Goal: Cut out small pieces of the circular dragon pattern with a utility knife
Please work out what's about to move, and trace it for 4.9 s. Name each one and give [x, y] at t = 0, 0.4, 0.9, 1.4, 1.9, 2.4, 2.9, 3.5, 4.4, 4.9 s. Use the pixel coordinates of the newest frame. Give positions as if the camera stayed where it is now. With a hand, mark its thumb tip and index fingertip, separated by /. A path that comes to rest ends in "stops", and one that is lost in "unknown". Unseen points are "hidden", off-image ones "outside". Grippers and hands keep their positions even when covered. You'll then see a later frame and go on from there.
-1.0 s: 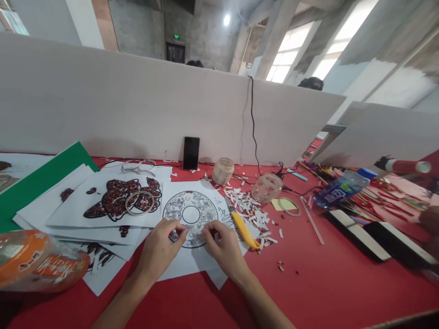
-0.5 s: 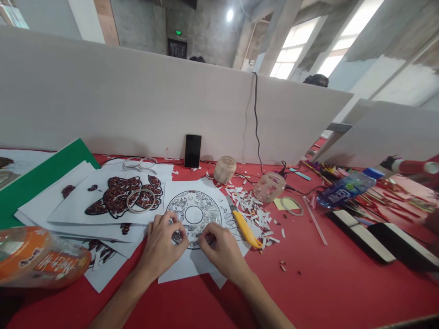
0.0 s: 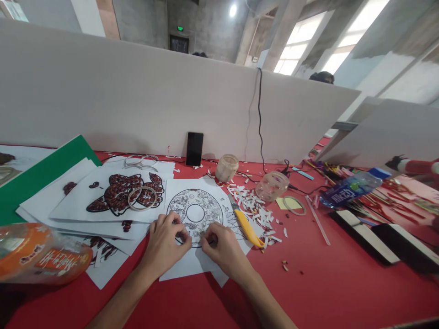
yellow utility knife: [246, 226] [246, 226] [246, 226] [243, 223] [238, 211] [223, 258] [223, 260] [228, 251] hidden hidden
left hand: [185, 235]/[185, 241] [186, 236]/[183, 242] [182, 234]/[184, 235] [188, 239]/[192, 227] [202, 248]/[197, 224] [202, 252]/[198, 215] [201, 252]/[200, 218] [201, 252]/[200, 217] [192, 236]/[197, 206] [191, 237]/[195, 208]
right hand: [206, 239]/[208, 243] [207, 240]/[208, 241] [206, 237]/[205, 233] [251, 216]/[252, 212] [243, 215]/[240, 204] [232, 264]/[218, 253] [234, 264]/[221, 252] [233, 247]/[226, 249] [204, 234]/[201, 236] [203, 231]/[200, 235]

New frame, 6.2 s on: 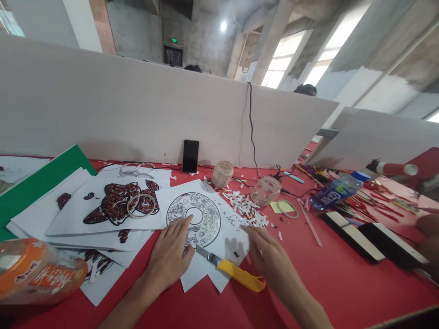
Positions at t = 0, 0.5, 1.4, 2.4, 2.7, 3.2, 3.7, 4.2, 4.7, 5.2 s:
yellow utility knife: [232, 270] [224, 269] [228, 208] [238, 223] stops
thin roll of tape: [141, 206] [141, 206] [173, 208] [194, 226] [193, 224] [193, 226] [160, 219] [148, 205] stops
left hand: [187, 243]/[193, 216] [186, 242]/[193, 216] [175, 220]/[175, 219] [198, 238]/[200, 236] [195, 236]/[200, 236] [193, 239]/[196, 245] [171, 219]/[173, 221] [196, 237]/[201, 237] [196, 236]/[196, 243] [193, 230]/[193, 229]
right hand: [253, 238]/[241, 226] [231, 274]/[222, 266] [225, 220]/[222, 212] [208, 234]/[206, 237] [208, 235]/[208, 236] [203, 241]/[198, 244] [202, 244]/[197, 249] [202, 240]/[200, 239] [205, 234]/[204, 237] [205, 234]/[204, 242]

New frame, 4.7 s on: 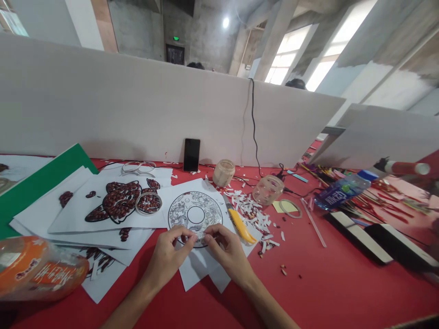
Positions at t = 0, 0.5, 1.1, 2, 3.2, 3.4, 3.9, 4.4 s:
left hand: [196, 236]/[197, 243] [193, 230]/[194, 229] [192, 236]/[193, 239] [200, 239]/[202, 245] [199, 241]/[199, 248] [199, 241]/[198, 247] [199, 237]/[193, 237] [197, 247]/[192, 238]
right hand: [205, 234]/[205, 237] [205, 234]/[205, 242] [216, 227]/[213, 225] [221, 226]/[218, 226] [213, 240]/[211, 234] [212, 240]/[211, 235] [211, 239]/[211, 234] [231, 214]/[232, 211]

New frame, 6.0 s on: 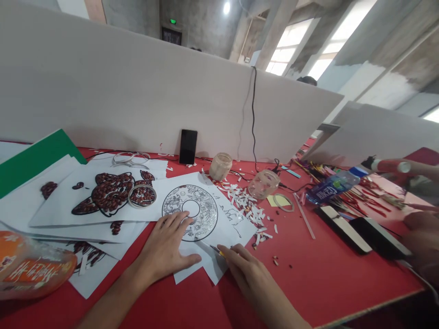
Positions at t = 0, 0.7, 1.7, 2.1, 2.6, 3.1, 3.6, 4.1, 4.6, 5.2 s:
yellow utility knife: [225, 259] [218, 256] [231, 261] [225, 257] [237, 215] [248, 199] [221, 208] [222, 202] [232, 200] [228, 203]
thin roll of tape: [142, 196] [142, 196] [142, 196] [142, 196] [142, 196] [142, 196] [144, 196] [165, 204] [166, 204] [182, 208]
left hand: [196, 253]/[194, 222] [192, 238]/[194, 222] [190, 239]/[193, 215] [188, 240]/[193, 220] [179, 226]/[186, 211] [173, 220]/[181, 208] [150, 203]/[153, 202] [163, 217]/[181, 206] [165, 220]/[182, 208] [182, 216]/[184, 222]

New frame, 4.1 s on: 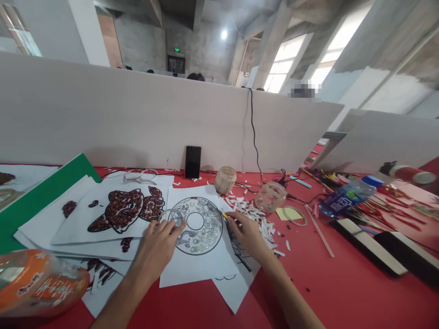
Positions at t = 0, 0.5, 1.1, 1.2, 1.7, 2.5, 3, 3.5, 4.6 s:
yellow utility knife: [227, 218] [237, 215] [233, 218] [238, 221] stops
thin roll of tape: [171, 220] [172, 220] [188, 224] [192, 227] [194, 225] [190, 225] [189, 229] [190, 228] [167, 228]
left hand: [169, 234]/[187, 222] [171, 236]/[188, 224] [187, 233]/[189, 239] [192, 236]/[195, 242] [197, 245]/[202, 238] [187, 239]/[192, 237] [187, 240]/[190, 241] [189, 241]/[193, 241] [176, 233]/[179, 237]
right hand: [229, 217]/[225, 217] [241, 209]/[236, 211] [227, 220]/[222, 212] [215, 227]/[209, 217] [206, 235]/[201, 232] [200, 237]/[203, 220] [198, 237]/[196, 232] [195, 242]/[194, 242] [197, 249]/[192, 253]

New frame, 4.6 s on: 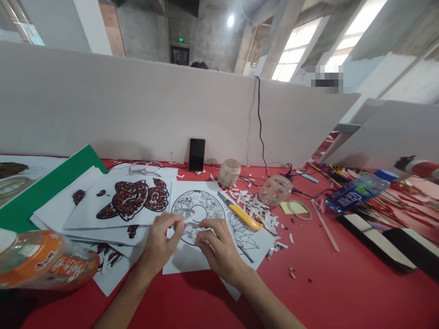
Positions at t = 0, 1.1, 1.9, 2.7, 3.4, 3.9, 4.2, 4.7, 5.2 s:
thin roll of tape: [171, 218] [156, 204] stops
left hand: [180, 221]/[184, 225] [196, 226]/[191, 236] [197, 227]/[194, 237] [188, 243]/[193, 221] [188, 243]/[193, 221] [183, 225]/[187, 217] [186, 228]/[187, 230] [188, 219]/[186, 226] [197, 219]/[194, 227]
right hand: [201, 237]/[196, 240] [201, 236]/[197, 226] [211, 229]/[209, 232] [208, 222]/[203, 223] [218, 213]/[215, 211] [206, 229]/[201, 228] [205, 238]/[195, 237] [216, 223]/[211, 215] [219, 222]/[211, 219]

